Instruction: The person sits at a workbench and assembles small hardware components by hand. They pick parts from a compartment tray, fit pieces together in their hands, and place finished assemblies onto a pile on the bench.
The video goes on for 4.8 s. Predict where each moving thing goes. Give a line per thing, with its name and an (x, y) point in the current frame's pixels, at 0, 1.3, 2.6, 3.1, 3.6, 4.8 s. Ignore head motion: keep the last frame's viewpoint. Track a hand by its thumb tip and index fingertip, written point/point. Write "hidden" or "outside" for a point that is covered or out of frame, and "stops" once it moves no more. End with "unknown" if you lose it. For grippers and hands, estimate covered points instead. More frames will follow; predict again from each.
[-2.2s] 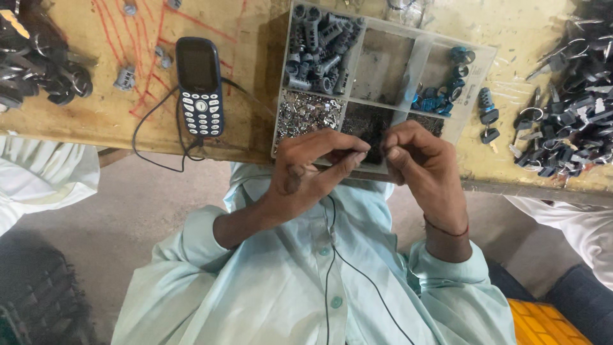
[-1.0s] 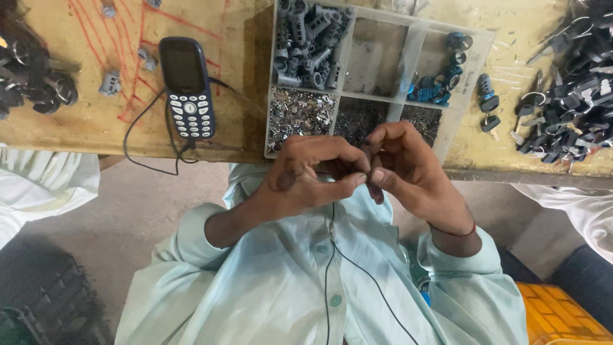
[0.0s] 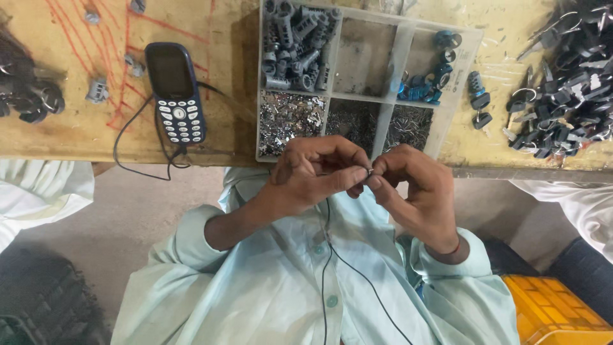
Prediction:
small metal lock shutter piece: (370, 172) (418, 153) (403, 107) (388, 124) stops
left hand: (358, 173)/(366, 166) (416, 155)/(421, 149) (269, 135)/(280, 97) (277, 150)/(295, 101) (287, 152)/(302, 110) (348, 149)/(354, 142)
right hand: (371, 181)/(377, 175) (431, 158)/(430, 152) (403, 115)/(408, 110) (398, 133)/(398, 126) stops

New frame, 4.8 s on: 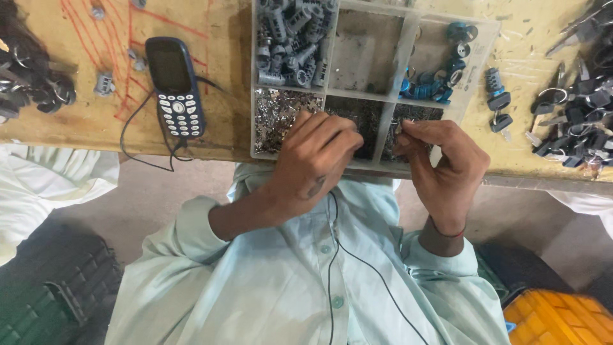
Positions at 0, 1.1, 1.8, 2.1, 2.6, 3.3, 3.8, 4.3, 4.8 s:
small metal lock shutter piece: (400, 127) (389, 125) (386, 122) (389, 122) (391, 122) (392, 120) (393, 119) (401, 118) (401, 121)
left hand: (351, 148)/(356, 140) (287, 145)/(299, 122) (299, 136)/(314, 100) (290, 150)/(307, 111) (292, 156)/(300, 113) (295, 141)/(296, 99) (302, 147)/(312, 110) (297, 149)/(309, 109) (341, 129)/(336, 117)
right hand: (409, 136)/(409, 126) (396, 131)/(399, 123) (396, 129)/(396, 120) (395, 130)/(398, 121) (398, 127)/(401, 123) (402, 126)/(401, 117) (407, 128)/(403, 121) (407, 124)/(409, 120) (408, 127)/(409, 122)

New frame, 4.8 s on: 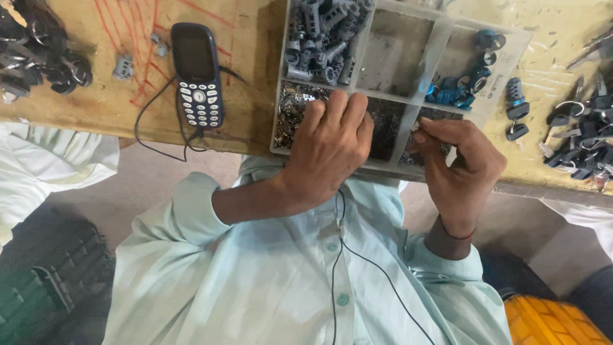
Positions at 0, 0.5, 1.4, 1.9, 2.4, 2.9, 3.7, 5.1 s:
small metal lock shutter piece: (417, 126) (415, 129) (410, 128) (405, 126) (405, 126) (406, 124) (383, 144) (376, 160)
left hand: (356, 129)/(352, 118) (362, 141)/(365, 130) (291, 127)/(308, 107) (306, 155)/(317, 126) (292, 159)/(313, 132) (314, 151)/(327, 123) (325, 146)/(329, 123) (368, 165)/(375, 157)
right hand: (423, 132)/(426, 127) (424, 136)/(427, 131) (416, 134)/(418, 128) (412, 134)/(414, 129) (408, 131)/(414, 127) (412, 131)/(416, 128) (392, 148)/(394, 139) (396, 102)/(406, 80)

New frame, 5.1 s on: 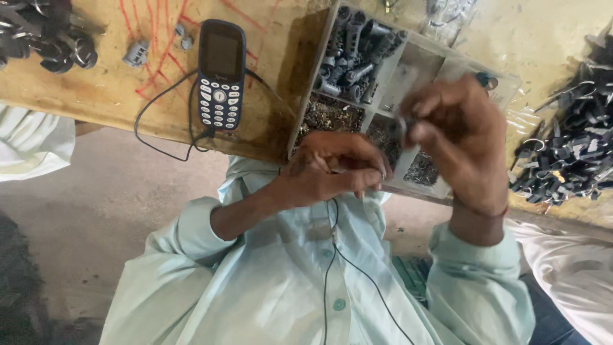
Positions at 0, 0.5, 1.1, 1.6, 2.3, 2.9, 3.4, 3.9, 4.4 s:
black keys on a ring with blue lock cylinder: (494, 144) (494, 144) (494, 144) (494, 144) (494, 144) (494, 144) (494, 144) (494, 144) (513, 169)
grey lock cylinder: (406, 130) (387, 178) (387, 181) (384, 175) (385, 177) (386, 178) (381, 184) (387, 188) (393, 191)
blue lock cap: hidden hidden hidden hidden hidden (393, 182) (383, 185) (392, 188) (403, 192)
left hand: (374, 181)/(381, 174) (380, 187)/(368, 184) (376, 188)/(365, 184) (377, 178)/(371, 171) (363, 215)/(390, 209) (372, 193)/(382, 184) (376, 191)/(375, 192) (379, 208)/(406, 196) (396, 197)/(409, 179)
right hand: (411, 128)/(421, 109) (391, 176)/(389, 159) (389, 175)/(396, 162) (393, 176)/(398, 169) (454, 110)/(463, 103) (398, 192)/(400, 177) (390, 190)/(393, 170) (406, 212)/(413, 168) (519, 173)/(526, 159)

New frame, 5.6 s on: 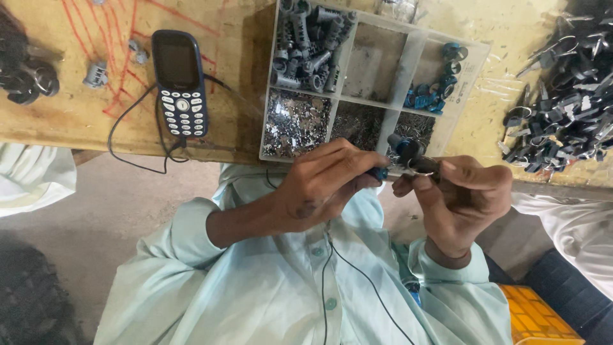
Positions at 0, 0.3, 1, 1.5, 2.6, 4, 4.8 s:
black keys on a ring with blue lock cylinder: (414, 160) (397, 162) (383, 143) (378, 141) hidden hidden hidden
grey lock cylinder: (373, 173) (372, 174) (364, 161) (361, 168) hidden hidden hidden
left hand: (370, 182)/(382, 158) (374, 184)/(382, 157) (373, 172)/(367, 147) (367, 190)/(365, 163) (297, 157)/(297, 145) (352, 174)/(365, 154) (359, 174)/(363, 162)
right hand: (424, 177)/(452, 172) (394, 174)/(422, 161) (385, 161)/(394, 153) (372, 178)/(399, 139) (355, 148)/(357, 134) (372, 159)/(368, 154) (373, 162)/(388, 155)

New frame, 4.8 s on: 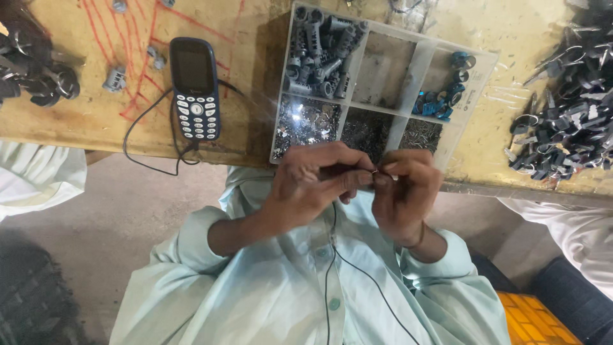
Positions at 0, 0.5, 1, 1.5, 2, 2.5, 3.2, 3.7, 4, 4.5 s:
small metal lock shutter piece: (374, 173) (358, 176) (378, 179) (366, 186) (364, 184) (358, 155) hidden hidden hidden hidden
grey lock cylinder: hidden hidden hidden hidden hidden (369, 143) (375, 171) (368, 173) (370, 164) (367, 168)
left hand: (367, 179)/(371, 167) (353, 178)/(354, 174) (370, 179)/(373, 173) (363, 193)/(367, 183) (354, 193)/(359, 183) (349, 159)/(354, 156) (366, 180)/(355, 176) (373, 187)/(372, 162) (365, 178)/(359, 154) (361, 177)/(365, 156)
right hand: (380, 168)/(396, 161) (410, 159)/(415, 153) (379, 184)/(386, 179) (374, 186)/(381, 187) (377, 188)/(380, 165) (376, 145)/(368, 107) (387, 167)/(379, 157) (363, 175)/(380, 156) (385, 185)/(389, 159) (369, 180)/(379, 160)

